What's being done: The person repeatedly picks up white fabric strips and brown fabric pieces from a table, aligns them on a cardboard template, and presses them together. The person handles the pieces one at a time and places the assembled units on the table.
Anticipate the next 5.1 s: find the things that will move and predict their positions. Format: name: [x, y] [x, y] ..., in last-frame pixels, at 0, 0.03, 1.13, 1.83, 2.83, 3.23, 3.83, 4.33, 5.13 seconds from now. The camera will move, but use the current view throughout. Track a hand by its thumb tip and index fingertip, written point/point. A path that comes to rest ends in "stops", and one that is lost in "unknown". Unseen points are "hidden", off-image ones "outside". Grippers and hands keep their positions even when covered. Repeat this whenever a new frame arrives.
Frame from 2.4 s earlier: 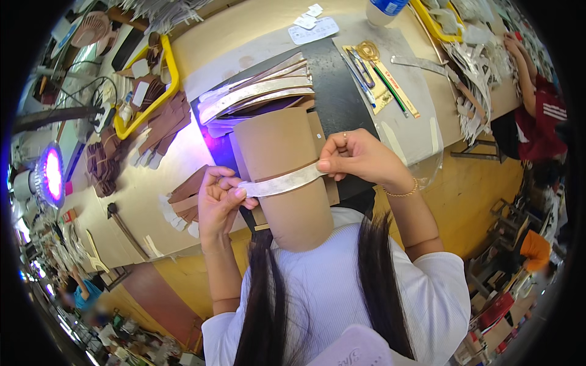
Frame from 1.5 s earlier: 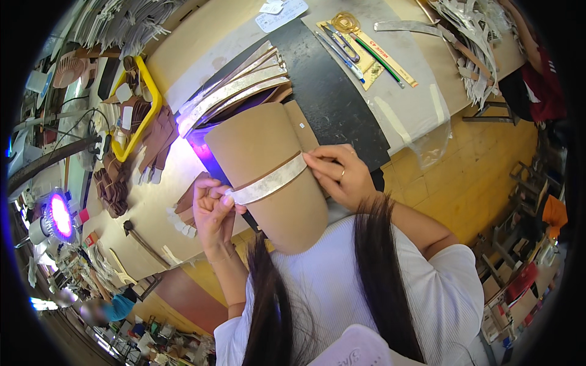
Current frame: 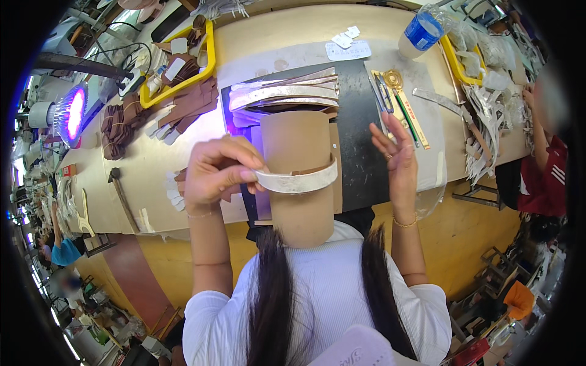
white fabric strip: [439, 99] [439, 99] [431, 94] [394, 54] [160, 176] [173, 181] [454, 64] [275, 182] [329, 158]
brown fabric strip: hidden hidden [207, 180] [207, 179] [183, 180] [192, 183] [385, 139] [360, 154] [328, 173]
left hand: [248, 173]/[253, 160] [246, 164]/[251, 150] [161, 181]/[159, 178] [170, 173]/[170, 177] [168, 180]/[165, 179] [177, 186]/[171, 179] [191, 177]/[186, 171] [277, 189]/[270, 150] [278, 175]/[281, 166]
right hand: [409, 147]/[388, 118] [416, 146]/[393, 117] [439, 98]/[440, 95] [405, 70]/[403, 64] [182, 185]/[175, 171] [192, 190]/[193, 176] [389, 97]/[409, 82] [281, 183]/[288, 171] [340, 163]/[340, 162]

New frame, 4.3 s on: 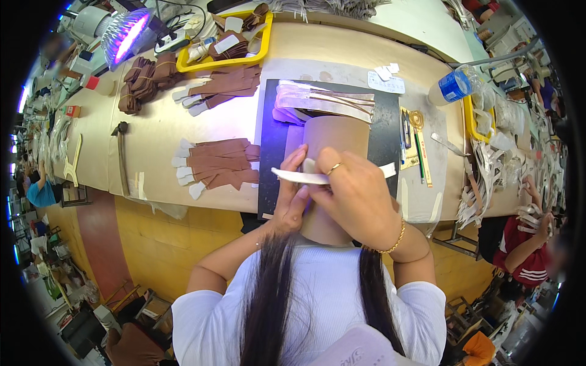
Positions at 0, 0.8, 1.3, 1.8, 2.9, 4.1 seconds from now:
white fabric strip: [316, 178] [366, 170] [323, 186] [323, 186] [336, 189] [339, 193]
brown fabric strip: [383, 176] [347, 187] [340, 195] hidden [336, 186] [331, 189]
left hand: [304, 188]/[302, 152] [311, 175]/[313, 169] [290, 164]/[311, 171] [308, 188]/[312, 170] [302, 181]/[308, 172] [282, 183]/[286, 172]
right hand: [316, 182]/[331, 172] [375, 177]/[373, 177] [333, 183]/[342, 182] [332, 183]/[343, 182] [350, 186]/[354, 184] [370, 198]/[376, 196]

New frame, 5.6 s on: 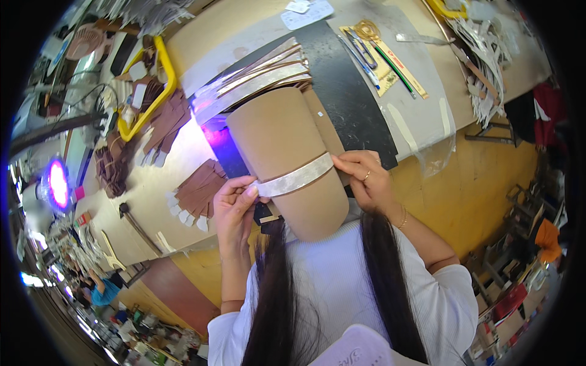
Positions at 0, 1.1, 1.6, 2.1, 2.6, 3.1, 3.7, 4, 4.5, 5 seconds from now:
white fabric strip: [296, 178] [297, 177] [266, 89] hidden hidden hidden hidden hidden hidden hidden
brown fabric strip: [293, 170] [293, 169] [270, 99] hidden hidden hidden hidden hidden hidden hidden
white fabric strip: [421, 39] [421, 39] [421, 39] [415, 28] [442, 1] outside [359, 101] [290, 174] stops
brown fabric strip: hidden hidden hidden hidden [210, 180] [178, 212] [304, 164] [298, 163] stops
left hand: [252, 189]/[253, 177] [257, 189]/[258, 179] [187, 124]/[186, 111] [158, 167]/[156, 160] [182, 203]/[178, 204] [160, 228]/[155, 219] [257, 173]/[262, 160] [235, 167]/[265, 162] [263, 182]/[265, 163] [262, 181]/[265, 165]
right hand: [353, 171]/[339, 157] [354, 177]/[342, 124] [409, 58]/[404, 46] [430, 40]/[430, 36] [434, 18]/[433, 12] [438, 17]/[437, 5] [390, 96]/[388, 88] [306, 168]/[314, 162] [304, 166]/[312, 161] [301, 166]/[311, 162]

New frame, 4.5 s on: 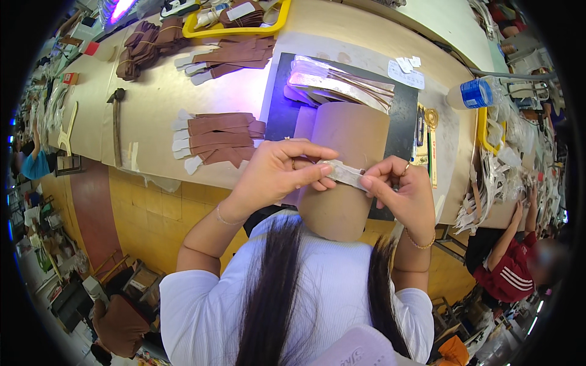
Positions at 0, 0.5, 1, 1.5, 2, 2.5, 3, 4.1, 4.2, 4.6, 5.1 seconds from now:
white fabric strip: [350, 176] [350, 177] [347, 176] [347, 177] [347, 178] [345, 181] [348, 183] [332, 184] stops
brown fabric strip: [362, 171] [361, 172] [359, 172] [360, 173] [359, 173] [343, 174] [340, 173] [335, 176] [331, 176] [329, 174] [335, 173]
left hand: [325, 168]/[332, 155] [324, 167]/[332, 157] [322, 168]/[327, 155] [323, 168]/[326, 152] [318, 166]/[310, 147] [286, 166]/[280, 145] [293, 170]/[288, 150] [293, 169]/[282, 151] [291, 169]/[280, 151] [289, 169]/[279, 151] [294, 169]/[286, 153]
right hand: [364, 179]/[367, 179] [363, 178]/[366, 179] [359, 178]/[369, 180] [361, 179]/[371, 182] [359, 182]/[380, 179] [387, 192]/[391, 194] [396, 187]/[400, 192] [369, 177]/[367, 185] [370, 177]/[365, 185] [365, 175]/[362, 182] [375, 200]/[374, 174]

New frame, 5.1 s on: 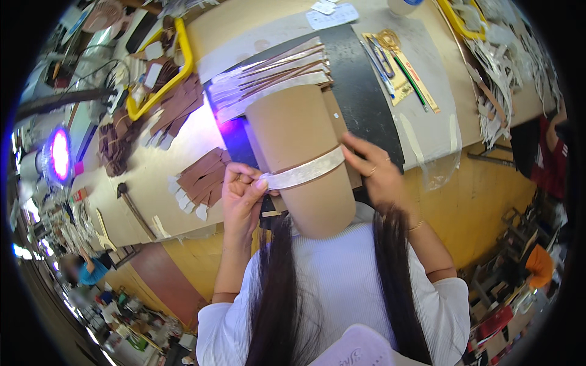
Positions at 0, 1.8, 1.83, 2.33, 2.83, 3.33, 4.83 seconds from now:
white fabric strip: [307, 171] [271, 107] [273, 103] [269, 74] [273, 77] hidden hidden
brown fabric strip: [305, 163] [277, 116] [279, 112] [272, 82] hidden hidden hidden
stack of white and brown strips: [271, 78] [271, 78] [271, 78] [271, 78] [271, 78] [289, 71] [272, 62]
yellow rubber band: hidden hidden hidden hidden hidden [392, 37] [358, 35]
left hand: [263, 182]/[249, 171] [214, 120]/[214, 109] [211, 116]/[211, 106] [215, 93]/[215, 86] [234, 93]/[214, 66] [283, 97]/[279, 52] [294, 83]/[274, 43]
right hand: [367, 165]/[348, 141] [356, 79]/[340, 64] [359, 74]/[343, 61] [378, 70]/[367, 65] [410, 47]/[406, 40] [395, 37]/[398, 37] [345, 30]/[341, 21]

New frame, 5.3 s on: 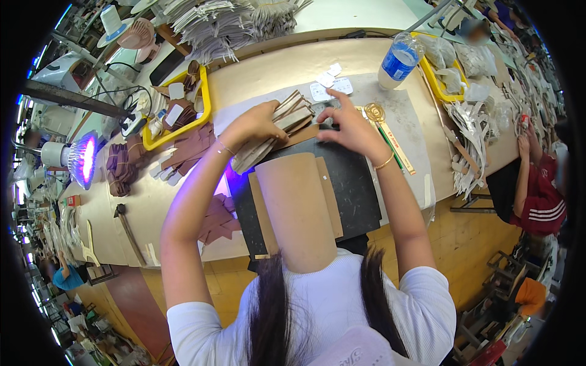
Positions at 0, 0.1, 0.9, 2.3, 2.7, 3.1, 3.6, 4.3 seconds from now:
stack of white and brown strips: [273, 128] [271, 129] [252, 104] [195, 104] [221, 119] [237, 122] [233, 133] [204, 121]
white and brown layered strip: [299, 136] [299, 136] [263, 130] hidden hidden hidden hidden hidden
small white paper label: hidden hidden hidden [326, 80] [325, 79] [248, 102] [243, 114] [207, 115]
left hand: [286, 139]/[278, 109] [285, 137]/[278, 110] [266, 111]/[271, 78] [201, 96]/[197, 82] [231, 113]/[228, 99] [254, 119]/[253, 99] [252, 125]/[252, 109] [215, 128]/[221, 84]
right hand: [321, 132]/[324, 118] [316, 138]/[318, 122] [291, 116]/[304, 100] [332, 60]/[330, 53] [324, 79]/[327, 72] [253, 94]/[260, 93] [251, 104]/[256, 93] [246, 102]/[243, 46]

